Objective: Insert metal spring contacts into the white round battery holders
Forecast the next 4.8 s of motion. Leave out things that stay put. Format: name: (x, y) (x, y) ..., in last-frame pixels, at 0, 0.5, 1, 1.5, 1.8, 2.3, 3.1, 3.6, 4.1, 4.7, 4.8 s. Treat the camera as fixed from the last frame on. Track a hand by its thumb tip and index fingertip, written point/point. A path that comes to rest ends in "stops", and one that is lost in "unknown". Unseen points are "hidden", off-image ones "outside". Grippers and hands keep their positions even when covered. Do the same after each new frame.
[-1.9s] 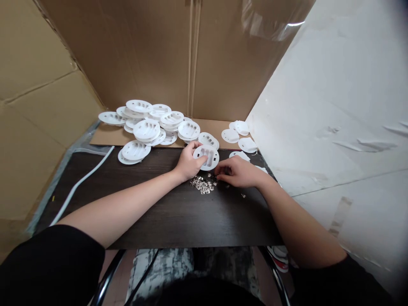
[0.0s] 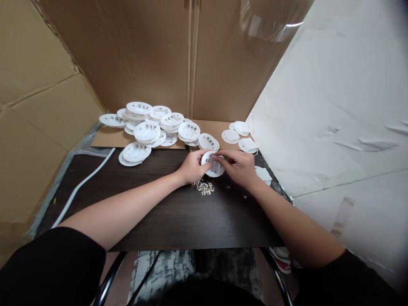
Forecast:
left hand: (214, 166)/(217, 155) (217, 166)/(218, 155) (217, 166)/(218, 156) (216, 166)/(218, 155) (216, 165)/(218, 155) (214, 154)/(217, 157) (214, 155)/(214, 155) (218, 160)/(211, 154) (216, 163)/(207, 167) (219, 166)/(205, 165) (219, 166)/(205, 164)

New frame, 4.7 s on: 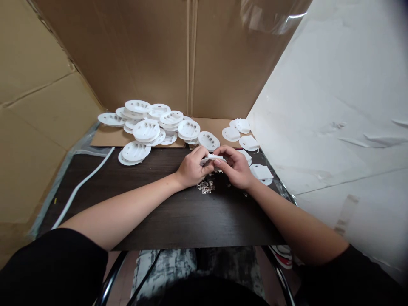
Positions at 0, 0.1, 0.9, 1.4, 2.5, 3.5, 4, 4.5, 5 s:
white round battery holder: (214, 160) (213, 160) (213, 160) (214, 165) (212, 164) (210, 158) (207, 160) (203, 156) (205, 155)
left hand: (220, 165)/(206, 163) (220, 164)/(206, 163) (219, 163)/(205, 162) (219, 160)/(209, 164) (218, 158)/(214, 154) (213, 157)/(209, 150) (211, 156)/(206, 153) (208, 149)/(200, 150) (209, 150)/(202, 148)
right hand: (215, 161)/(215, 158) (214, 161)/(215, 158) (215, 160)/(216, 157) (215, 157)/(214, 159) (216, 155)/(215, 154) (232, 188)/(236, 186) (227, 186)/(235, 184) (214, 174)/(211, 173) (212, 175)/(211, 174)

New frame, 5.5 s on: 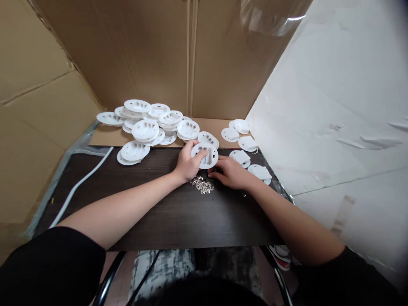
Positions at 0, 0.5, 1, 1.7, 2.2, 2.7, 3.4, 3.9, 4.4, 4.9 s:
small metal spring contact: hidden hidden hidden hidden hidden hidden (202, 179) (206, 174) (209, 167) (216, 153)
right hand: (211, 174)/(211, 175) (211, 174)/(211, 174) (212, 173)/(212, 175) (205, 179)/(200, 180) (204, 180)/(202, 181) (205, 181)/(196, 177) (204, 178)/(205, 180) (211, 175)/(209, 178) (213, 169)/(209, 168) (218, 154)/(215, 153)

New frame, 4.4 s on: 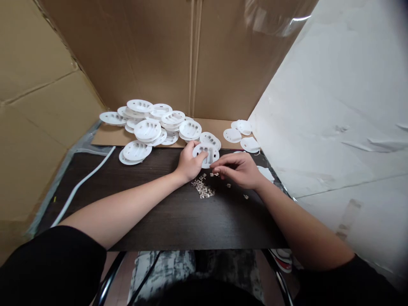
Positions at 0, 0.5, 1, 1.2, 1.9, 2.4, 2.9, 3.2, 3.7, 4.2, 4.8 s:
white round battery holder: (206, 156) (209, 161) stops
small metal spring contact: (211, 167) (218, 154) (216, 155) (216, 155) (217, 156) (216, 156) hidden hidden hidden hidden hidden
left hand: (207, 153)/(202, 149) (212, 158)/(208, 155) (212, 159)/(209, 155) (212, 160)/(209, 155) (211, 160)/(209, 156) (211, 159)/(208, 154) (216, 158)/(210, 153) (217, 158)/(214, 154) (216, 157)/(214, 155) (215, 158)/(213, 156) (215, 158)/(211, 158)
right hand: (215, 170)/(210, 169) (220, 155)/(217, 154) (220, 156)/(216, 157) (219, 156)/(219, 158) (220, 157)/(219, 159) (220, 160)/(216, 158) (220, 160)/(218, 153) (219, 161)/(218, 154) (218, 163)/(217, 155) (217, 164)/(216, 156) (215, 160)/(215, 159)

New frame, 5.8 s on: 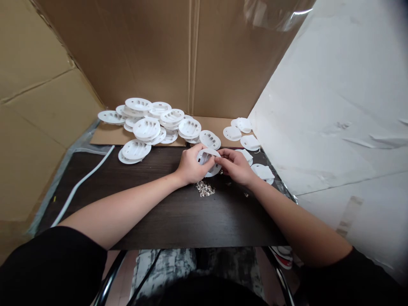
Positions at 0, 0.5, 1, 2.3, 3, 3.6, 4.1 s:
white round battery holder: (209, 162) (209, 162) (209, 162) (192, 125) (191, 129) (194, 121) (212, 122)
white round battery holder: (244, 156) (244, 156) (244, 156) hidden (239, 156) (237, 154) (222, 153)
left hand: (216, 158)/(210, 158) (214, 155)/(210, 156) (210, 150)/(210, 158) (191, 129)/(190, 139) (191, 136)/(183, 139) (196, 139)/(189, 133) (209, 149)/(202, 147)
right hand: (213, 158)/(214, 160) (215, 157)/(217, 161) (215, 158)/(219, 162) (224, 147)/(226, 142) (235, 156)/(241, 148) (233, 155)/(238, 148) (227, 145)/(221, 146)

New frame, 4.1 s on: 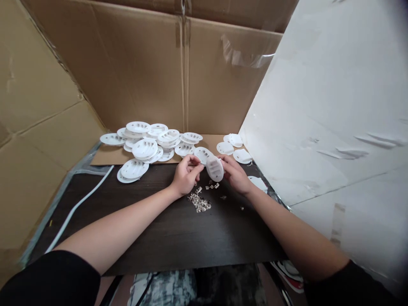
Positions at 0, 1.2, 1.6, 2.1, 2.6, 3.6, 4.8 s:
white round battery holder: (215, 168) (205, 173) (201, 169) stops
small metal spring contact: hidden hidden hidden (211, 183) (210, 170) (208, 173) (207, 176)
right hand: (219, 161)/(215, 162) (216, 165)/(214, 172) (221, 185)/(220, 184) (218, 185)/(218, 186) (214, 172)/(212, 173) (213, 174)/(209, 176) (211, 178)/(210, 181)

